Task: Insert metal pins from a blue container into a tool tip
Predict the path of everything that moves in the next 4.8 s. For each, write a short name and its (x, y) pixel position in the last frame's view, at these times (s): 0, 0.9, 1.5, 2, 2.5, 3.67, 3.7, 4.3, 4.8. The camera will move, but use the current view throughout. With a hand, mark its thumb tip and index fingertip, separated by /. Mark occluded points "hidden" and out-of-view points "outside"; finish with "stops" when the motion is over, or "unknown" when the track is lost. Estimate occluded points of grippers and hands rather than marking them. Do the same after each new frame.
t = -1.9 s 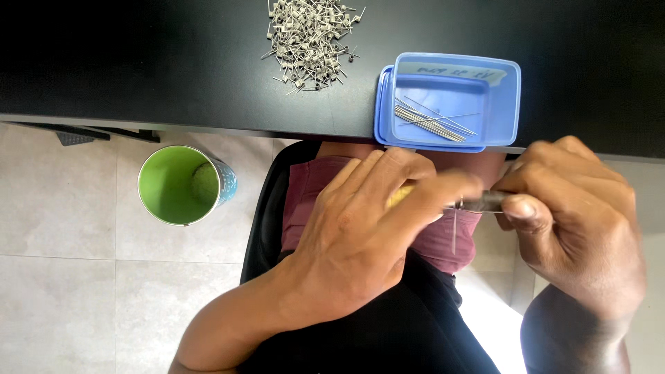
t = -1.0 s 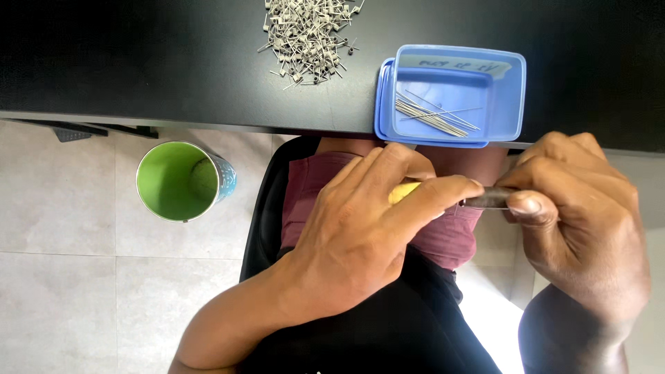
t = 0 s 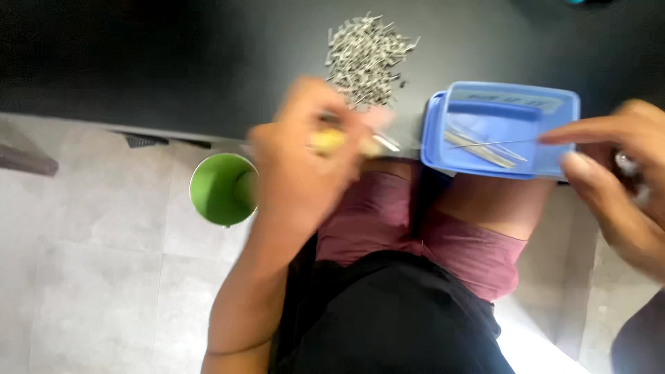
yellow-handled winding tool: (348, 142) (438, 252) (441, 280) (443, 285) (428, 230) (442, 235) (445, 235) (474, 227) (453, 217)
dark metal cylinder sleeve: (628, 168) (571, 108) hidden hidden (581, 205) (523, 241) (525, 240) (535, 230) (537, 232)
thin metal pin: hidden (511, 142) (492, 292) (489, 301) (464, 186) (484, 238) (483, 240) (498, 228) (502, 233)
left hand: (371, 113)/(346, 119) (451, 246)/(458, 249) (465, 285)/(477, 282) (469, 308)/(479, 295) (449, 248)/(468, 234) (466, 251)/(479, 222) (469, 250)/(480, 222) (474, 217)/(505, 212) (462, 204)/(509, 217)
right hand: (566, 153)/(545, 138) (522, 146)/(532, 149) (518, 277)/(511, 277) (510, 289)/(496, 278) (569, 216)/(558, 203) (530, 258)/(563, 234) (529, 257)/(570, 233) (558, 249)/(553, 228) (568, 239)/(559, 252)

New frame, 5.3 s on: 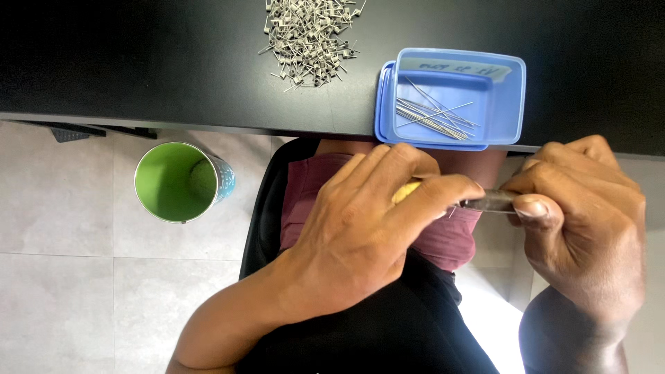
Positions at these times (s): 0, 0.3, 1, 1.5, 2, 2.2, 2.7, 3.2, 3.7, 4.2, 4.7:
yellow-handled winding tool: (412, 191) (432, 193) (426, 187) (237, 108) (336, 208) (378, 229) (394, 250) (401, 259) (390, 227) (385, 213) (398, 208)
dark metal cylinder sleeve: (492, 201) (496, 195) (495, 199) hidden hidden hidden hidden hidden (532, 133) (497, 209) (475, 207)
thin metal pin: (455, 208) (462, 186) (472, 194) hidden hidden hidden hidden hidden hidden hidden hidden
thin metal pin: hidden hidden hidden hidden hidden (447, 116) (466, 255) (449, 260) (433, 171) (417, 162) (430, 169)
left hand: (433, 187)/(472, 187) (430, 186)/(451, 180) (450, 211)/(427, 176) (276, 69)/(232, 93) (351, 192)/(331, 183) (385, 226)/(388, 219) (422, 257)/(431, 251) (428, 274)/(434, 263) (414, 234)/(435, 228) (408, 225)/(426, 205) (421, 219)/(434, 191)
right hand: (532, 207)/(509, 217) (507, 210)/(514, 189) (516, 202)/(509, 225) (523, 108)/(486, 103) (457, 122)/(462, 129) (464, 124)/(474, 121) (486, 239)/(492, 239) (461, 249)/(466, 264) (489, 158)/(494, 149) (487, 226)/(536, 193) (485, 230)/(514, 197)

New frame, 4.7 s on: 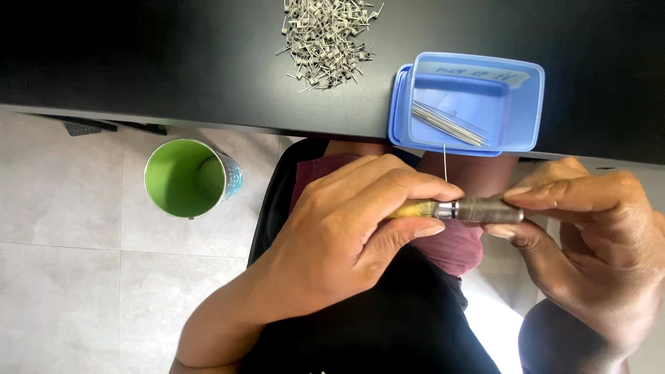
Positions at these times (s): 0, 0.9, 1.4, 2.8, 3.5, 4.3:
yellow-handled winding tool: (416, 209) (474, 129) (432, 157) (474, 198) (443, 187) (470, 188)
dark metal cylinder sleeve: (488, 211) (583, 121) (521, 157) (519, 200) (530, 201) (520, 197)
thin metal pin: (446, 171) (522, 125) (475, 156) (489, 175) (493, 217) (495, 193)
left hand: (439, 220)/(452, 192) (493, 145)/(510, 110) (457, 162)/(468, 142) (468, 188)/(488, 184) (447, 185)/(510, 184) (473, 185)/(491, 178)
right hand: (498, 234)/(529, 201) (514, 231)/(628, 87) (464, 136)/(519, 55) (532, 224)/(531, 187) (567, 218)/(516, 212) (514, 215)/(534, 184)

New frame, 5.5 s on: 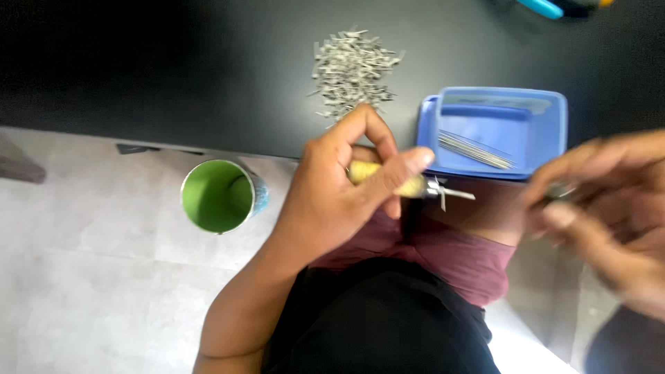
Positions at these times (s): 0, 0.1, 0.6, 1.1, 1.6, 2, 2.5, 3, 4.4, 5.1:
yellow-handled winding tool: (401, 182) (355, 163) (340, 171) (428, 247) (433, 279) (431, 281) (425, 262) (426, 245) (450, 231) (478, 240)
dark metal cylinder sleeve: (558, 193) (601, 158) (600, 151) (600, 144) (592, 154) (584, 163) (574, 175) (536, 253) (531, 250) (538, 244)
thin metal pin: hidden hidden hidden hidden (492, 275) (489, 276) (472, 219) (460, 199) (495, 280) (502, 241)
left hand: (425, 161)/(391, 166) (391, 138)/(360, 148) (356, 142)/(330, 148) (440, 266)/(454, 248) (460, 295)/(464, 285) (456, 302)/(462, 289) (448, 276)/(467, 270) (447, 262)/(461, 249) (456, 225)/(506, 235) (485, 236)/(507, 223)
right hand: (548, 208)/(591, 166) (560, 160)/(529, 135) (490, 162)/(507, 157) (534, 193)/(538, 197) (497, 271)/(509, 288) (486, 278)/(499, 298) (513, 246)/(519, 154) (524, 280)/(564, 244) (573, 267)/(552, 273) (555, 266)/(547, 242)

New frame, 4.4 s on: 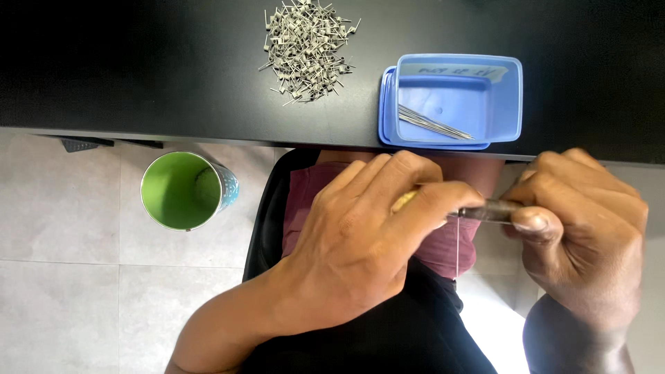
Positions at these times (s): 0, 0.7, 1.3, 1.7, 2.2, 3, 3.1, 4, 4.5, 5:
yellow-handled winding tool: (412, 198) (439, 204) (410, 194) (426, 195) (263, 113) (349, 204) (366, 217) (394, 251) (393, 262) (372, 204)
dark metal cylinder sleeve: (492, 211) (498, 206) (490, 204) (497, 204) (551, 108) (504, 93) (500, 92) hidden hidden (496, 208)
thin metal pin: (458, 244) (463, 205) (456, 208) (465, 198) hidden hidden hidden hidden hidden hidden
thin metal pin: hidden hidden hidden hidden hidden hidden (458, 116) (448, 245) (445, 246) (402, 154)
left hand: (418, 192)/(466, 196) (446, 200)/(466, 184) (419, 189)/(465, 186) (446, 209)/(433, 184) (274, 92)/(262, 88) (370, 190)/(346, 190) (384, 211)/(372, 208) (420, 265)/(425, 255) (421, 280)/(446, 272) (393, 209)/(412, 204)
right hand: (531, 222)/(513, 233) (515, 224)/(507, 204) (519, 212)/(495, 209) (499, 219)/(495, 212) (518, 124)/(494, 98) (465, 123)/(475, 115) (476, 117)/(478, 118) (453, 233)/(471, 254) (449, 241)/(445, 244) (481, 238)/(521, 190)

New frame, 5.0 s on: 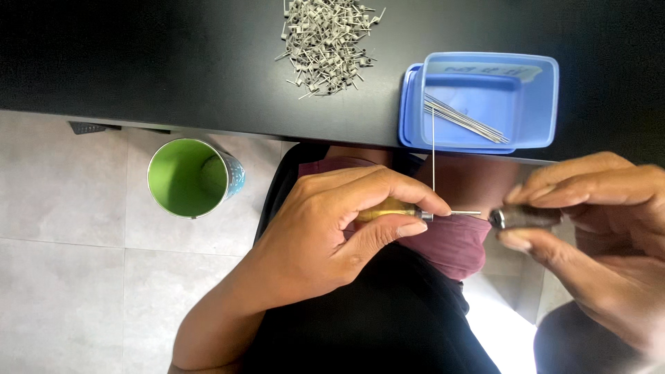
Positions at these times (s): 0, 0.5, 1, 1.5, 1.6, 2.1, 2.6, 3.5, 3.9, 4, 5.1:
yellow-handled winding tool: (397, 210) (416, 210) (459, 216) (430, 198) (447, 202) (453, 203) (450, 198) (407, 173) (254, 108) (281, 135) (421, 262)
dark metal cylinder sleeve: (526, 217) (490, 212) (520, 212) (514, 208) (510, 202) (513, 202) (514, 198) (515, 202) hidden hidden hidden
thin metal pin: (433, 158) (445, 173) (484, 214) (480, 243) (491, 181) (479, 202) (483, 187) (456, 182) hidden hidden hidden
left hand: (422, 217)/(440, 212) (438, 226)/(452, 195) (477, 215)/(482, 203) (446, 191)/(492, 194) (453, 194)/(479, 183) (459, 200)/(479, 189) (455, 193)/(465, 187) (440, 154)/(402, 159) (281, 65)/(247, 96) (296, 95)/(269, 115) (453, 279)/(456, 266)
right hand: (506, 248)/(556, 200) (475, 256)/(526, 217) (547, 223)/(535, 220) (550, 219)/(527, 230) (490, 236)/(514, 174) (509, 210)/(550, 193) (521, 221)/(533, 183) (504, 228)/(528, 191) (490, 114)/(496, 107) (473, 136)/(497, 104) (482, 249)/(501, 264)

